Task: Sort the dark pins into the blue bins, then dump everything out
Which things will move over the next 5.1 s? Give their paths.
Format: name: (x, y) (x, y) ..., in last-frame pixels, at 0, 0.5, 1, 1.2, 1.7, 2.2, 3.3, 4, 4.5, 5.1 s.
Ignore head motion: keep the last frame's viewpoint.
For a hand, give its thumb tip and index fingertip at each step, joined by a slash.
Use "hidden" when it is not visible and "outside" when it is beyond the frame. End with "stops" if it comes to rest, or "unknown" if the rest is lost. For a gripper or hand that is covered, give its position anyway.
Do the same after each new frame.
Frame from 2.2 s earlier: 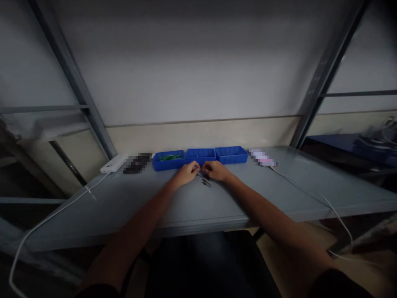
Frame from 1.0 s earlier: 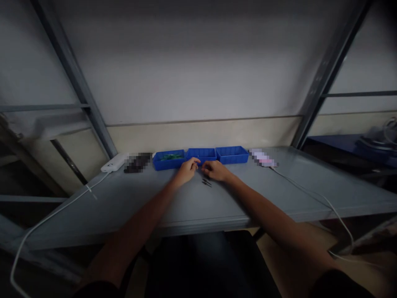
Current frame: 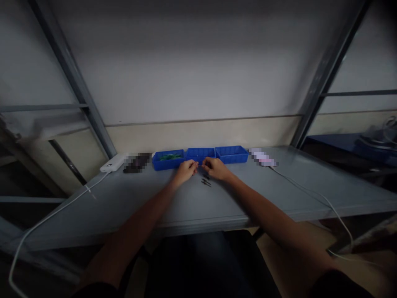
dark pin: (200, 165) (201, 164) (201, 163) (202, 164) (200, 164) (201, 163) (210, 155) hidden hidden hidden
dark pin: (205, 176) (205, 176) (205, 176) (205, 176) (205, 176) (205, 176) (205, 176) (203, 174) (202, 167) (202, 168)
left hand: (198, 163)/(197, 168) (198, 164)/(198, 169) (199, 164)/(198, 169) (200, 165)/(199, 169) (198, 163)/(197, 170) (199, 165)/(198, 169) (199, 167)/(199, 171) (201, 171)/(202, 172) (198, 167)/(200, 169) (199, 166)/(200, 171)
right hand: (204, 166)/(203, 166) (204, 164)/(204, 166) (204, 162)/(206, 167) (204, 162)/(205, 166) (204, 164)/(203, 166) (205, 163)/(204, 163) (211, 156)/(211, 159) (213, 159)/(212, 159) (209, 167)/(206, 168) (208, 167)/(206, 169)

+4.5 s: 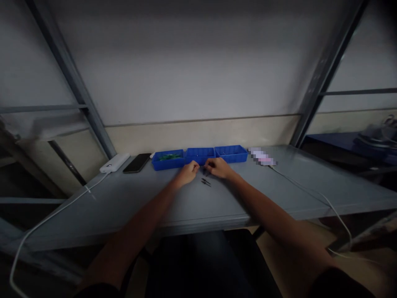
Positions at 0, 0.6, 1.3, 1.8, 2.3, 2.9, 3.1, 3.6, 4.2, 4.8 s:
dark pin: (202, 167) (202, 168) (203, 167) (203, 166) (203, 167) (203, 167) (202, 166) (203, 166) (224, 151) hidden
right hand: (208, 167)/(206, 168) (208, 167)/(206, 169) (208, 166)/(206, 169) (208, 166)/(206, 169) (207, 166)/(206, 169) (207, 166)/(206, 168) (207, 165)/(206, 168) (207, 166)/(206, 169) (223, 151)/(223, 153) (230, 150)/(230, 150)

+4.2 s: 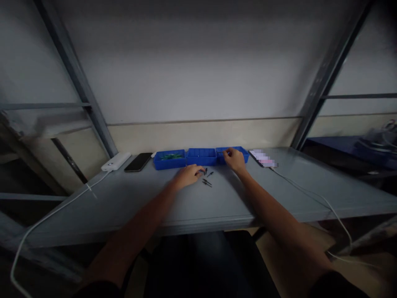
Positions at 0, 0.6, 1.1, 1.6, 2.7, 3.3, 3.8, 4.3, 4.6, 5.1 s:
dark pin: hidden (202, 172) (200, 166) (202, 167) stops
left hand: (201, 174)/(205, 171) (200, 173)/(204, 171) (197, 171)/(200, 170) (200, 168)/(202, 168) stops
right hand: (224, 152)/(224, 154) (231, 151)/(232, 151) (212, 157)/(211, 158) (206, 169)/(204, 168) (207, 163)/(207, 165) stops

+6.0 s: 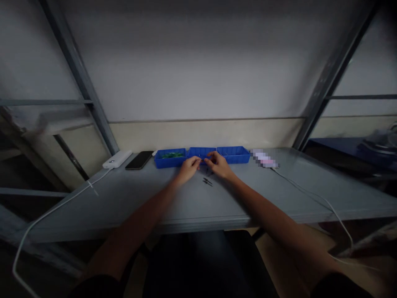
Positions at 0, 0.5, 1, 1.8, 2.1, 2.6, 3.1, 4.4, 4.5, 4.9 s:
right hand: (206, 160)/(206, 157) (205, 163)/(202, 162) (205, 165)/(203, 164) stops

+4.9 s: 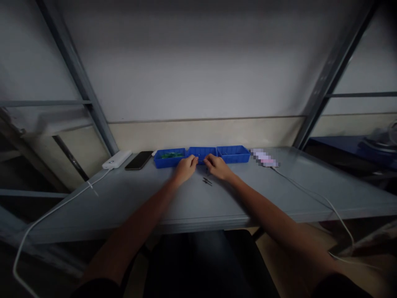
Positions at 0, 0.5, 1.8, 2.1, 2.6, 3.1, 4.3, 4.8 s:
left hand: (197, 158)/(196, 165) (197, 158)/(197, 165) (199, 170)/(200, 171) (196, 166)/(197, 167) (200, 165)/(201, 166) stops

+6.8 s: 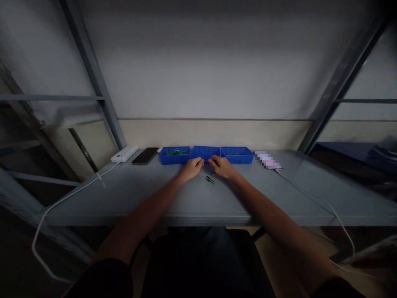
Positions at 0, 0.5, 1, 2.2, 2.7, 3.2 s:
dark pin: (206, 161) (214, 160) hidden hidden hidden hidden
dark pin: (210, 178) (210, 178) (210, 178) (207, 163) stops
left hand: (203, 160)/(203, 167) (206, 165)/(205, 170) (207, 177)/(209, 177) (204, 165)/(205, 167) stops
right hand: (209, 160)/(209, 164) (215, 157)/(216, 165) (237, 151)/(235, 156) (211, 162)/(212, 167) (211, 160)/(211, 164) (209, 160)/(209, 164)

